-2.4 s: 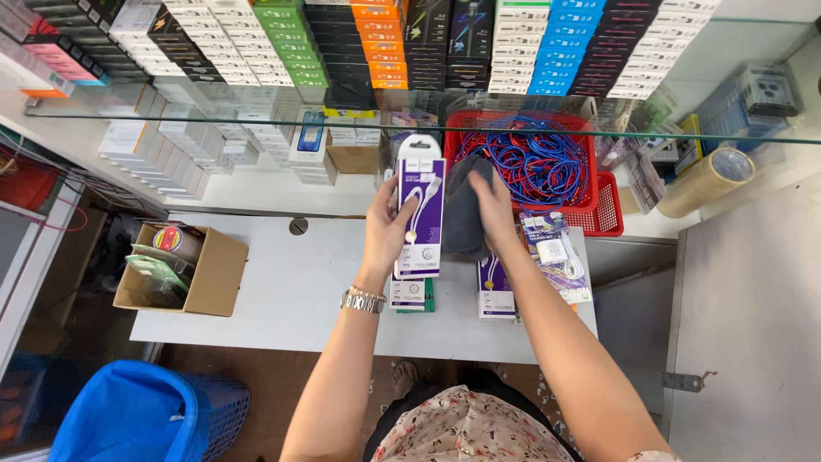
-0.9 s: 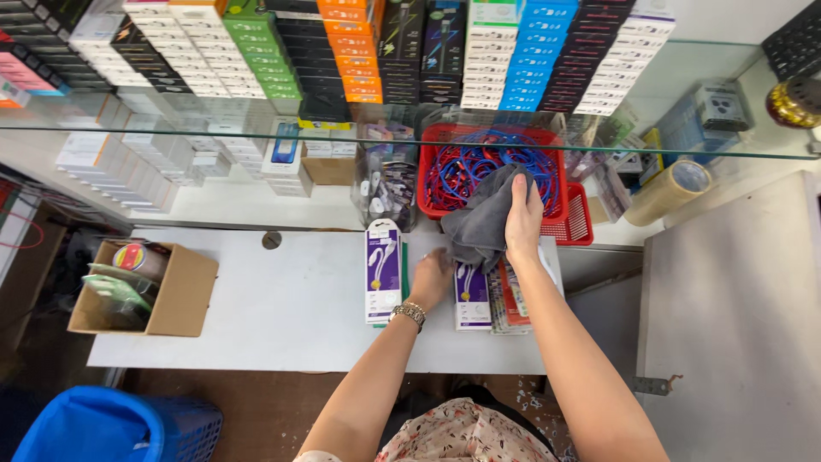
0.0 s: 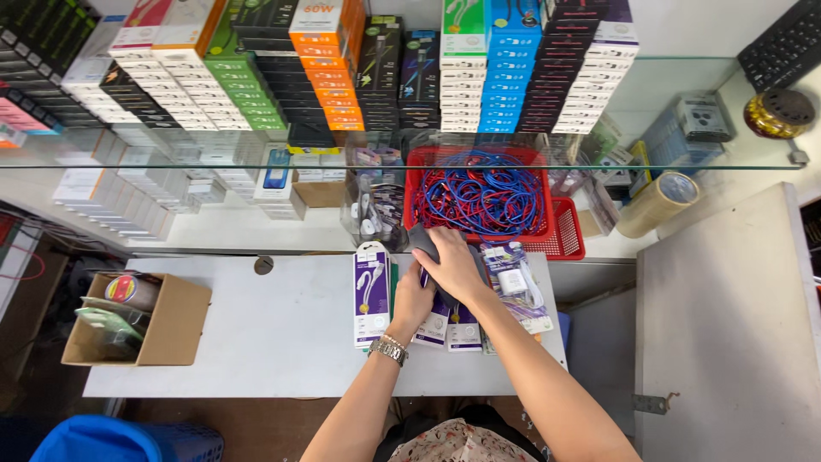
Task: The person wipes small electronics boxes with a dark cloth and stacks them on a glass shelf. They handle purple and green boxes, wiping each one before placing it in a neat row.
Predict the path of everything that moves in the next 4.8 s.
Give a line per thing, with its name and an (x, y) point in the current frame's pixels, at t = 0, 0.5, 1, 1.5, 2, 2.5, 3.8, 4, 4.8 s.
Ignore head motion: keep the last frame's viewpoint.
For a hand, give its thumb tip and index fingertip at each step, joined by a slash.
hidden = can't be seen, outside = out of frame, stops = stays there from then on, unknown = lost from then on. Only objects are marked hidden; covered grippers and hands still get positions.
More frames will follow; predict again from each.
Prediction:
dark grey cloth: (425, 246) (406, 245) (419, 254) (396, 255) (414, 264) (440, 253) (423, 250) (423, 248) (395, 285)
purple and white cable box: (435, 303) (391, 281) (370, 282) (358, 247) (350, 290) (361, 298) (368, 302) stops
purple and white cable box: (464, 313) (464, 313) (464, 313) (464, 313) (464, 313) (464, 313) (426, 296) (410, 278) (355, 235)
left hand: (434, 276)/(424, 258) (400, 264)/(388, 240) (385, 270)/(377, 242) (371, 243)/(354, 223) (352, 268)/(334, 250) (376, 260)/(361, 240) (426, 274)/(413, 244) (413, 264)/(400, 236) (351, 224)/(335, 209)
right hand: (416, 250)/(427, 233) (397, 239)/(407, 219) (402, 225)/(401, 214) (385, 228)/(394, 213) (411, 225)/(418, 218) (437, 213)/(441, 206) (413, 252)/(424, 232) (416, 240)/(424, 224) (383, 270)/(398, 244)

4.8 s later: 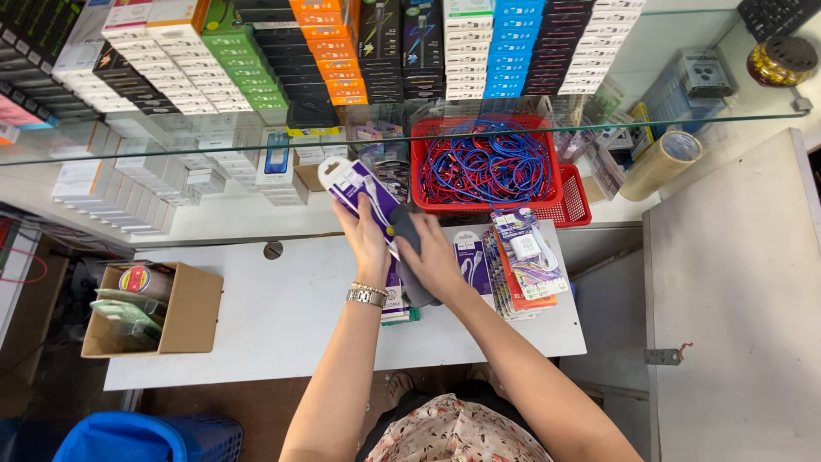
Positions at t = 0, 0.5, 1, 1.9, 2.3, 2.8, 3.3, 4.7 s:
dark grey cloth: (410, 254) (449, 245) (478, 219) (492, 217) (445, 228) (460, 227) (419, 256) (466, 266)
purple and white cable box: (367, 208) (388, 260) (385, 271) (385, 271) (385, 271) (385, 271) (385, 271) hidden
purple and white cable box: (471, 267) (471, 267) (471, 267) (470, 254) (443, 247) (419, 239) (369, 222) (362, 254)
left hand: (363, 197)/(345, 184) (382, 236)/(360, 219) (448, 239)/(440, 225) (471, 257)/(450, 246) (443, 240)/(436, 217) (417, 225)/(412, 208) (345, 193)/(359, 186) (374, 269)/(357, 224)
right hand: (399, 239)/(411, 213) (443, 207)/(451, 199) (477, 185)/(485, 177) (491, 182)/(493, 175) (436, 217)/(438, 198) (456, 197)/(457, 189) (410, 264)/(415, 233) (391, 273)/(396, 229)

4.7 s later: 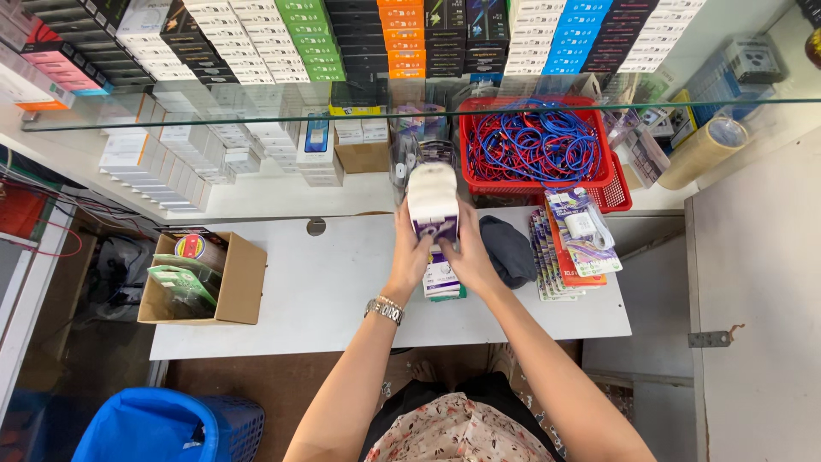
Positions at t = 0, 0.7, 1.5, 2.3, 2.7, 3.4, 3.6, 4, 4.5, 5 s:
purple and white cable box: (434, 213) (450, 203) (697, 82) (668, 21) (666, 10) (690, 16) stops
stack of purple and white cable boxes: (441, 272) (441, 272) (441, 272) (441, 272) (441, 272) (441, 272) (441, 272) (441, 272) (431, 228) (440, 217)
left hand: (426, 238)/(411, 192) (443, 244)/(430, 208) (671, 118)/(650, 103) (647, 67)/(655, 68) (649, 63)/(652, 54) (621, 96)/(629, 90) (569, 116)/(578, 110) (409, 188)/(404, 181) (426, 233)/(431, 235) (431, 242)/(417, 210)
right hand: (443, 241)/(451, 197) (456, 239)/(462, 208) (692, 123)/(681, 116) (675, 34)/(670, 42) (673, 31)/(668, 23) (646, 95)/(642, 90) (598, 111)/(593, 108) (464, 187)/(458, 179) (440, 229)/(441, 222) (448, 239)/(446, 221)

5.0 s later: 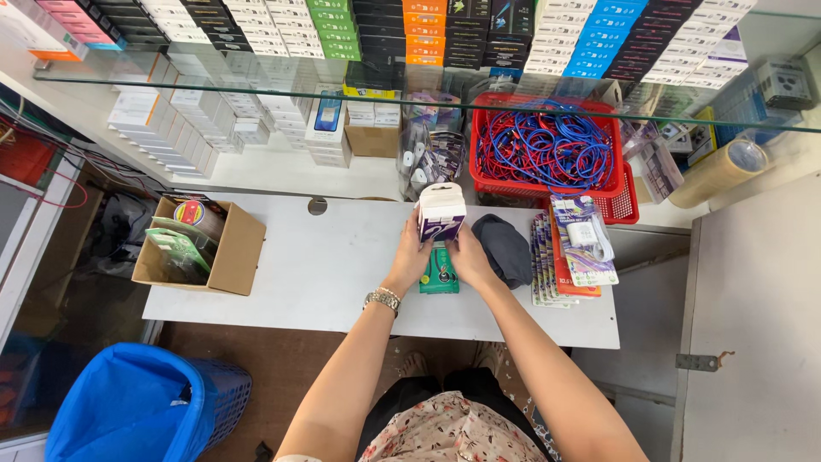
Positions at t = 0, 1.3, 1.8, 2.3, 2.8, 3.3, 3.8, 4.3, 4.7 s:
stack of purple and white cable boxes: (441, 216) (710, 110) (761, 37) (752, 13) outside outside (750, 36) stops
left hand: (431, 239)/(420, 206) (679, 146)/(669, 94) (723, 81)/(707, 80) (724, 79)/(707, 98) (711, 82)/(711, 77) (701, 85)/(706, 76) (655, 96)/(664, 91) (499, 140)/(509, 136) (409, 219)/(396, 214)
right hand: (448, 238)/(449, 220) (688, 161)/(699, 131) (757, 69)/(741, 71) (752, 46)/(775, 25) (753, 53)/(777, 7) (750, 51)/(779, 5) (719, 89)/(738, 67) (555, 146)/(554, 133) (452, 225)/(457, 215)

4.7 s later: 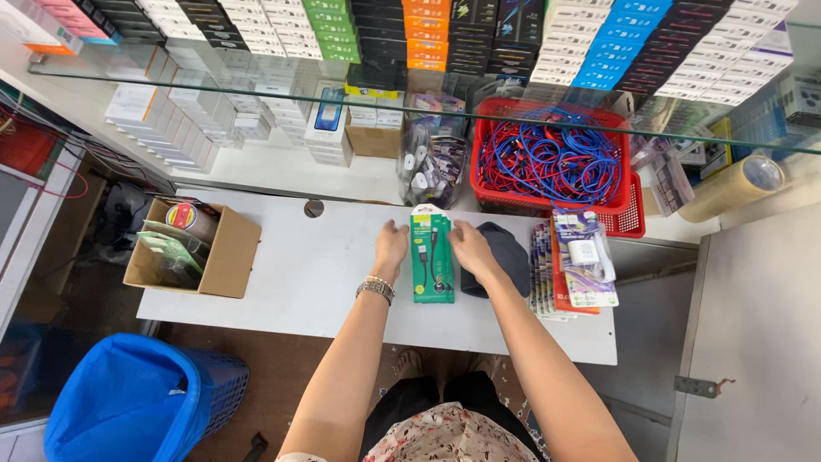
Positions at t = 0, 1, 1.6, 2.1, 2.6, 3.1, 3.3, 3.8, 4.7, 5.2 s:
stack of green cable boxes: (432, 255) (436, 254) (442, 245) (445, 257) (438, 235) (438, 236) (462, 212) (652, 165) outside outside
left hand: (407, 225)/(395, 219) (436, 255)/(438, 255) (434, 255)/(439, 243) (437, 263)/(436, 264) (428, 265)/(422, 224) (435, 275)/(423, 223) (453, 246)/(442, 205) (622, 193)/(595, 164) (794, 37)/(770, 48) (769, 43)/(749, 61)
right hand: (452, 233)/(457, 223) (441, 270)/(449, 270) (450, 264)/(456, 255) (443, 274)/(453, 276) (437, 273)/(457, 233) (444, 272)/(453, 235) (469, 246)/(479, 215) (642, 215)/(641, 180) outside/(819, 21) outside

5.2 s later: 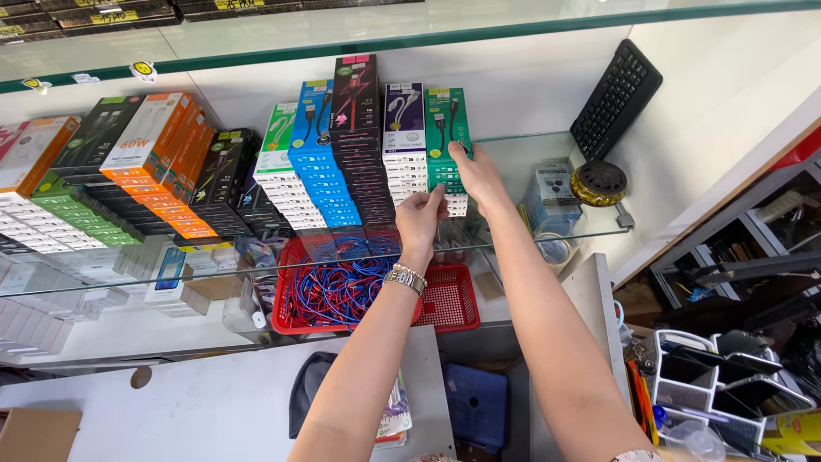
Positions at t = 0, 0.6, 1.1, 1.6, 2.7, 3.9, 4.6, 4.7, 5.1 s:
dark grey cloth: (310, 385) (310, 385) (310, 385) (310, 385) (336, 391) (380, 392) (341, 381) (327, 378) (260, 370)
stack of green cable boxes: (446, 139) (447, 133) (456, 183) stops
white charger in purple blister pack: (394, 404) (394, 404) (394, 404) (394, 404) (394, 404) (372, 357) (335, 373) (322, 380) (261, 430)
left hand: (441, 189)/(442, 199) (446, 189)/(456, 189) (430, 210)/(439, 208) (358, 255)/(368, 249) (284, 381)/(293, 375) (376, 361)/(383, 360) (337, 339)/(364, 342) (319, 342)/(345, 343) (246, 365)/(287, 359)
right hand: (454, 144)/(460, 148) (462, 136)/(469, 131) (471, 175)/(489, 155) (434, 216)/(429, 214) (327, 424)/(329, 399) (363, 415)/(392, 360) (335, 411)/(350, 386) (325, 405)/(338, 383) (241, 393)/(265, 356)

